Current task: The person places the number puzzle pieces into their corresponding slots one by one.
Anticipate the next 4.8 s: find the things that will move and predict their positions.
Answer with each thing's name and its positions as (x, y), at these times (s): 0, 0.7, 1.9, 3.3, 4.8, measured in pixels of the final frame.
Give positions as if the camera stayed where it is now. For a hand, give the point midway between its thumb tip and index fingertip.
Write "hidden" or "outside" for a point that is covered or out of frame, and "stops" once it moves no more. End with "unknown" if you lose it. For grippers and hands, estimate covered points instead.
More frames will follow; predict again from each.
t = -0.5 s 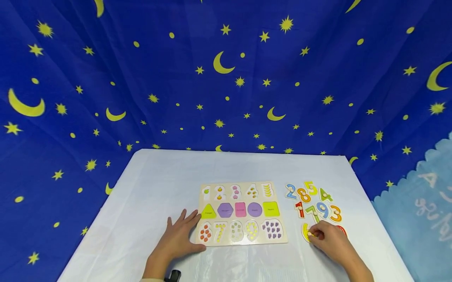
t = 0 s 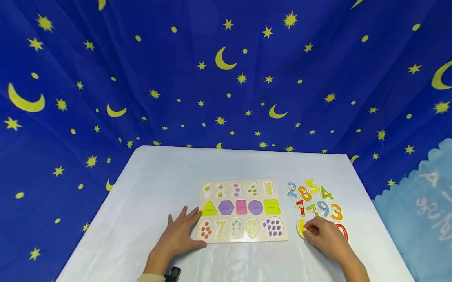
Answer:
yellow number 6 puzzle piece: (303, 229) (295, 223) (271, 223) (254, 222) (236, 222)
right hand: (303, 232) (294, 226) (270, 226) (254, 224) (236, 224)

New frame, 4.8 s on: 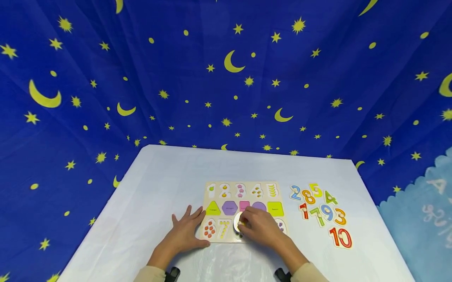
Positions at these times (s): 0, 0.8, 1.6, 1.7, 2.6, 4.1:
yellow number 6 puzzle piece: (239, 222) (222, 223) (210, 225) (210, 225) (207, 227) (208, 230)
right hand: (239, 224) (222, 225) (210, 227) (209, 227) (207, 230) (208, 231)

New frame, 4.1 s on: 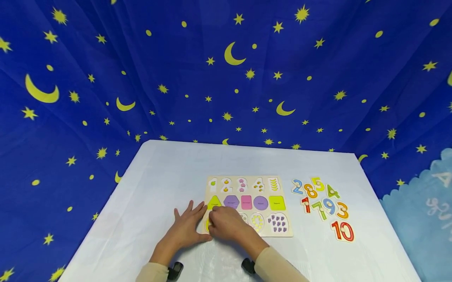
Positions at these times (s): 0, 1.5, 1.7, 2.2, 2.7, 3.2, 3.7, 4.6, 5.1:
right hand: (210, 225) (243, 208) (248, 204) (264, 195) (285, 190) (299, 184) (297, 188) (297, 187) (292, 185)

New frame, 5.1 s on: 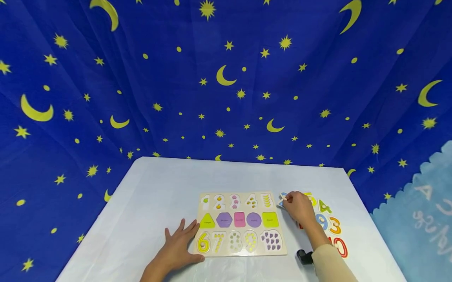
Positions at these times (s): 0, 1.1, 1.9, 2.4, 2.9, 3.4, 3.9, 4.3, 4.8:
blue number 2 puzzle piece: (282, 201) (268, 199) (258, 198) (251, 199) (244, 201) (241, 201) (237, 199) (231, 200) (225, 201)
right hand: (285, 201) (269, 200) (259, 199) (252, 199) (246, 201) (242, 203) (237, 200) (231, 201) (226, 201)

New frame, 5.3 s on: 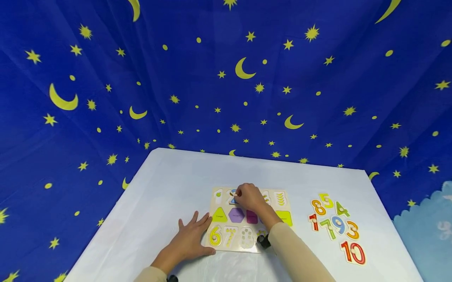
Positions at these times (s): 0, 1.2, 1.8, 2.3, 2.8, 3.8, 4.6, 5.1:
right hand: (235, 197) (232, 197) (245, 197) (254, 198) (265, 198) (288, 199) (308, 202) (325, 207)

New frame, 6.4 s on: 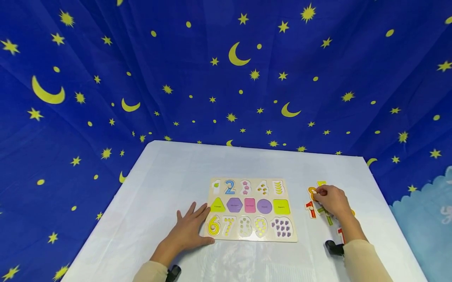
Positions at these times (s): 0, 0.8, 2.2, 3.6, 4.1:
orange number 8 puzzle piece: (314, 194) (308, 190) (288, 196) (255, 212) (247, 222)
right hand: (314, 195) (310, 190) (289, 196) (256, 214) (248, 222)

